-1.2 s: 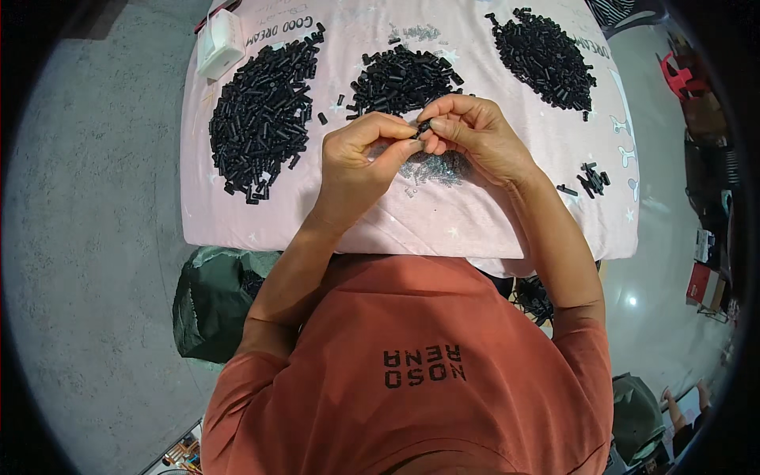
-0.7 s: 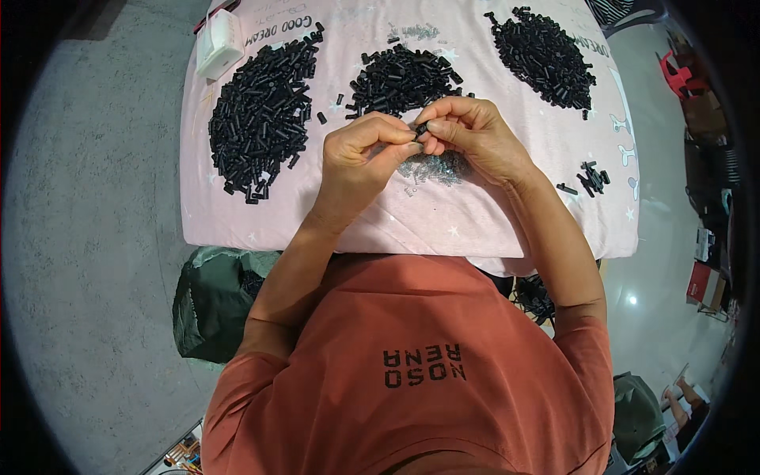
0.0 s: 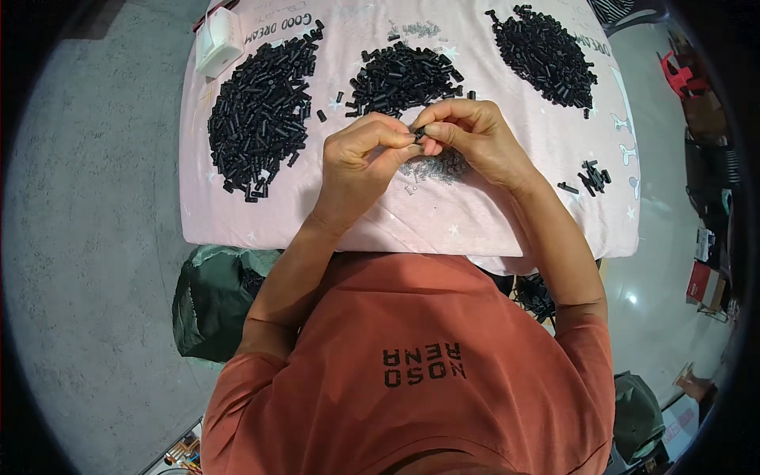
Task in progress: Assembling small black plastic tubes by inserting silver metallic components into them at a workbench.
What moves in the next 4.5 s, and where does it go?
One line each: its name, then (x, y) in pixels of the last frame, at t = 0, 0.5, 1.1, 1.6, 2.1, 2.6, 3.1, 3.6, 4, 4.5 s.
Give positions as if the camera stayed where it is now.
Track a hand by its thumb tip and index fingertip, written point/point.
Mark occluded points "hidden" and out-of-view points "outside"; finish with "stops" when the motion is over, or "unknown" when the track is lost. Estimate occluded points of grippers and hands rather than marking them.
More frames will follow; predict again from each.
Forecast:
small black plastic tube: (418, 133) (421, 133) (421, 141) (426, 146) (416, 141) (277, 110) hidden hidden hidden hidden
small black plastic tube: (322, 115) (322, 115) (322, 115) (322, 115) (322, 115) (322, 115) (320, 115) (373, 127) (414, 129) (416, 131)
left hand: (409, 147)/(411, 144) (420, 148)/(415, 125) (428, 158)/(428, 133) (433, 160)/(428, 138) (423, 149)/(416, 133) (285, 115)/(278, 101) (322, 123)/(323, 106) (383, 130)/(384, 103) (414, 136)/(415, 110) (405, 132)/(407, 117)
right hand: (426, 128)/(415, 128) (428, 124)/(417, 120) (425, 131)/(417, 116) (429, 139)/(420, 118) (428, 143)/(415, 121) (458, 88)/(447, 83) (449, 96)/(439, 90) (432, 115)/(426, 104) (426, 127)/(420, 118) (427, 127)/(419, 126)

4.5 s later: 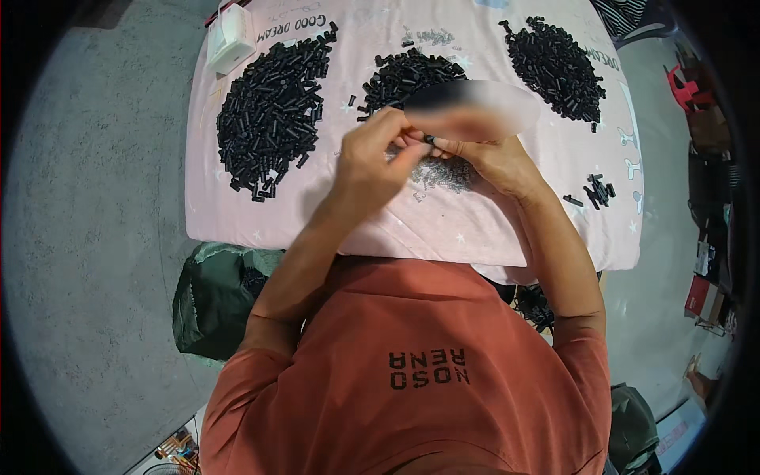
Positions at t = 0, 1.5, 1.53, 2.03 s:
tiny silver metal spring: hidden (395, 137) (402, 135) (425, 135)
left hand: (416, 139)/(419, 124) (387, 145)/(388, 143) (391, 143)/(392, 141) (417, 139)/(416, 134)

